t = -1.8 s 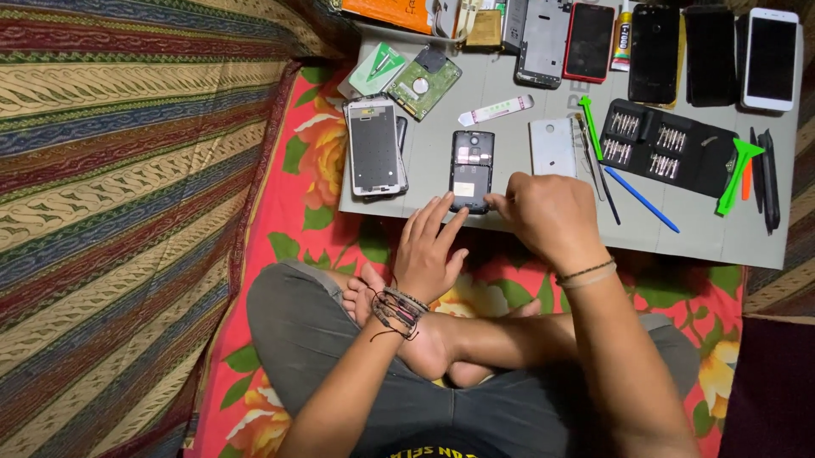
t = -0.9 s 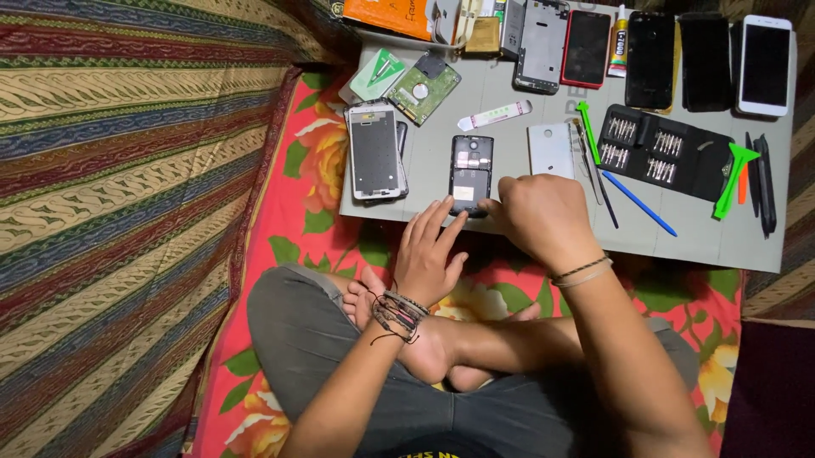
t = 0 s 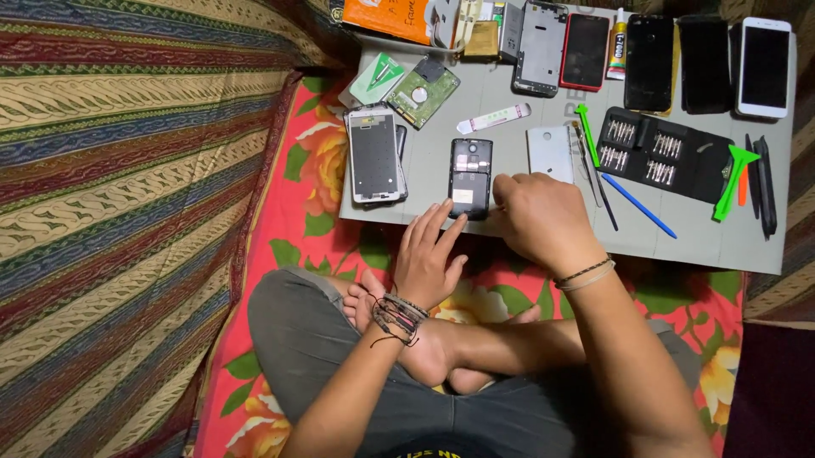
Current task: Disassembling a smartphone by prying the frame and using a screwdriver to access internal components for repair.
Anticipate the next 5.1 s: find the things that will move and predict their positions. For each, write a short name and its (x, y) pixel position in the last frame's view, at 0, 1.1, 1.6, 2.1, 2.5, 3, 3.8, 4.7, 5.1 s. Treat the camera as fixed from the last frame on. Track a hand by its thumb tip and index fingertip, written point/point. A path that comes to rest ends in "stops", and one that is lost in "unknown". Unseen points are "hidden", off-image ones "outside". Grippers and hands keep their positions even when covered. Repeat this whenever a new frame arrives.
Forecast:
black smartphone with back cover removed: (470, 179) (470, 178) (471, 176) (470, 177) (470, 178) (478, 171) (491, 167) stops
gold precision screwdriver: hidden hidden hidden hidden (501, 211) (596, 223) (577, 223) (494, 276) (498, 279)
left hand: (466, 254)/(466, 214) (464, 254)/(466, 214) (463, 255)/(466, 213) (464, 255)/(466, 213) (464, 255)/(465, 213) (472, 250)/(474, 206) (478, 256)/(482, 208) (440, 250)/(457, 240) (445, 257)/(457, 247)
right hand: (497, 215)/(508, 201) (499, 216)/(506, 200) (501, 213)/(506, 204) (495, 215)/(502, 202) (505, 218)/(521, 210) (592, 222)/(601, 222) (571, 225)/(582, 226) (492, 280)/(498, 277) (492, 282)/(499, 278)

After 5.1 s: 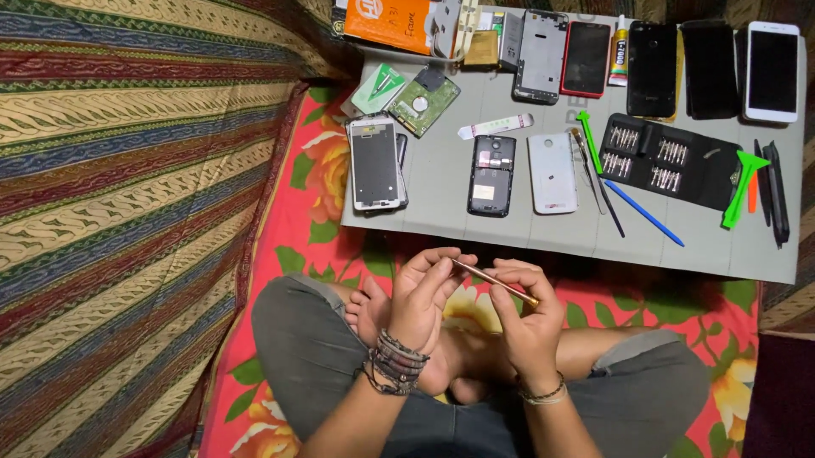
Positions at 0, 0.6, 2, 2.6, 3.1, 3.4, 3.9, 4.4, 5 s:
gold precision screwdriver: (497, 282) (489, 283) (504, 212) hidden hidden hidden hidden hidden hidden
left hand: (445, 261)/(457, 251) (445, 262)/(454, 257) (467, 252)/(466, 210) (464, 253)/(465, 209) (464, 254)/(461, 221) stops
right hand: (491, 285)/(499, 281) (484, 292)/(494, 281) (497, 216)/(502, 205) (487, 203)/(491, 198) (482, 194)/(500, 186) (474, 194)/(492, 187) (482, 194)/(490, 189) (483, 199)/(495, 189) (475, 201)/(486, 187)

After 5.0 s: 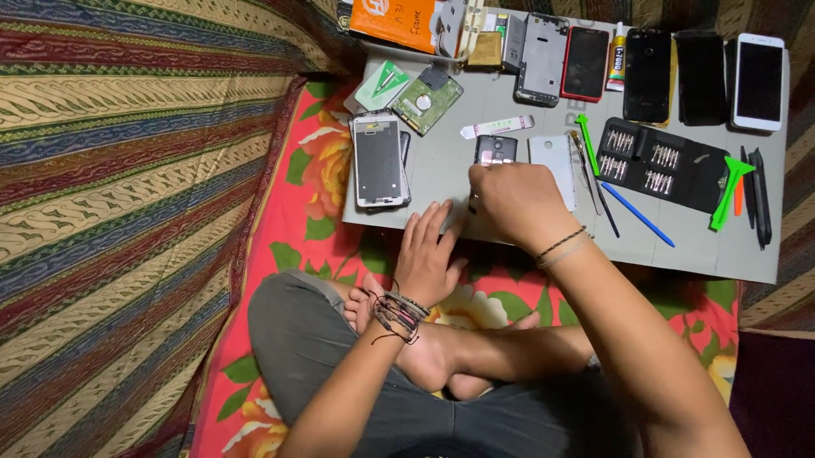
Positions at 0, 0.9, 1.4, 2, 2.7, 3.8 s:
gold precision screwdriver: hidden hidden hidden (551, 220) (508, 238) (510, 223)
left hand: (464, 257)/(460, 224) (462, 258)/(457, 231) (459, 261)/(460, 224) (465, 258)/(465, 214) (490, 232)/(490, 178) (492, 230)/(486, 183)
right hand: (477, 203)/(487, 190) (478, 205)/(491, 193) (477, 193)/(485, 195) (551, 226)/(554, 228) (509, 244)/(511, 237) (511, 233)/(517, 219)

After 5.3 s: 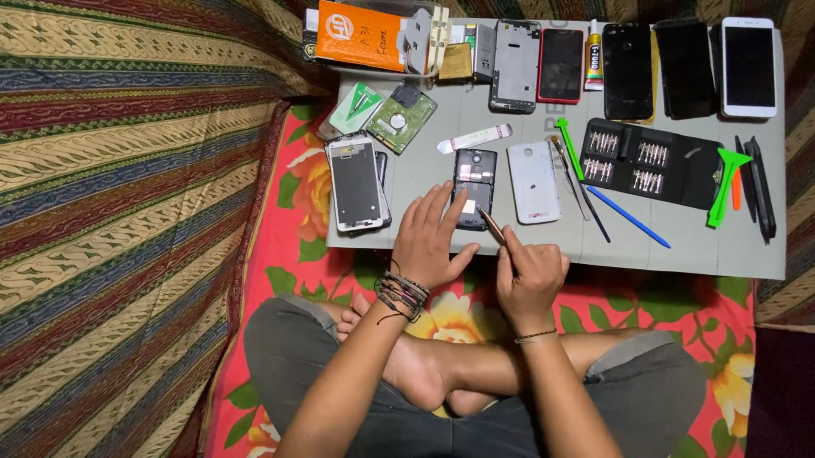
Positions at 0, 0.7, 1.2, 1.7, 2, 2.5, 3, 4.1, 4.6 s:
gold precision screwdriver: (497, 232) (499, 234) (570, 179) (527, 185) (519, 183) (492, 186) stops
left hand: (479, 242)/(467, 190) (479, 243)/(468, 194) (494, 203)/(474, 159) (485, 201)/(476, 181) (468, 189)/(462, 182) (469, 189)/(469, 181) (465, 188)/(468, 185) (442, 183)/(446, 194) (450, 187)/(454, 192)
right hand: (503, 246)/(503, 228) (505, 248)/(506, 231) (563, 204)/(569, 197) (532, 197)/(532, 187) (532, 194)/(534, 190) (476, 189)/(473, 189) (474, 188)/(469, 197) (498, 196)/(474, 192) (498, 195)/(473, 194)

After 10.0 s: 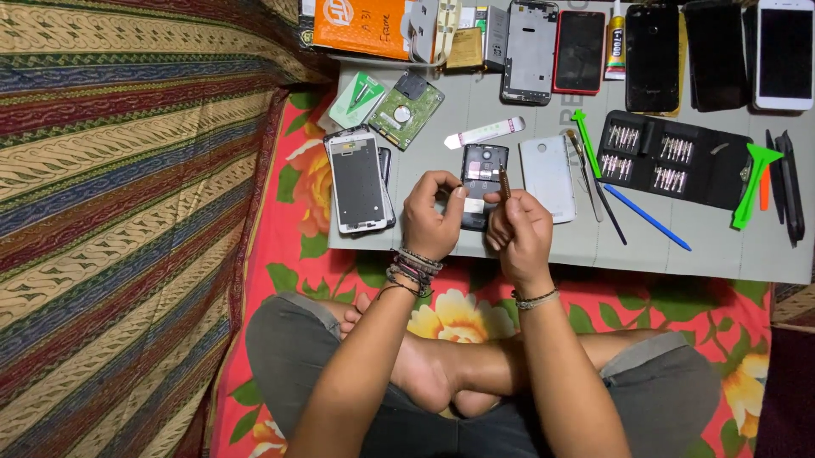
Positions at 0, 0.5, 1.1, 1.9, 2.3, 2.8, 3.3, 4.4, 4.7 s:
gold precision screwdriver: (504, 187) (504, 186) (504, 186) (503, 186) (504, 187) (503, 187) (505, 185) (529, 183) (529, 184)
left hand: (457, 187)/(458, 190) (449, 196)/(451, 204) (446, 191)/(456, 203) (441, 180)/(459, 180) (457, 181)/(463, 180) (468, 186)/(462, 186) (464, 183)/(457, 187) stops
right hand: (512, 200)/(487, 199) (512, 199)/(487, 198) (512, 199)/(487, 198) (511, 198)/(486, 198) (511, 199)/(486, 198) (511, 199)/(486, 198) (514, 197)/(488, 198) (555, 195)/(510, 188) (555, 195)/(510, 188)

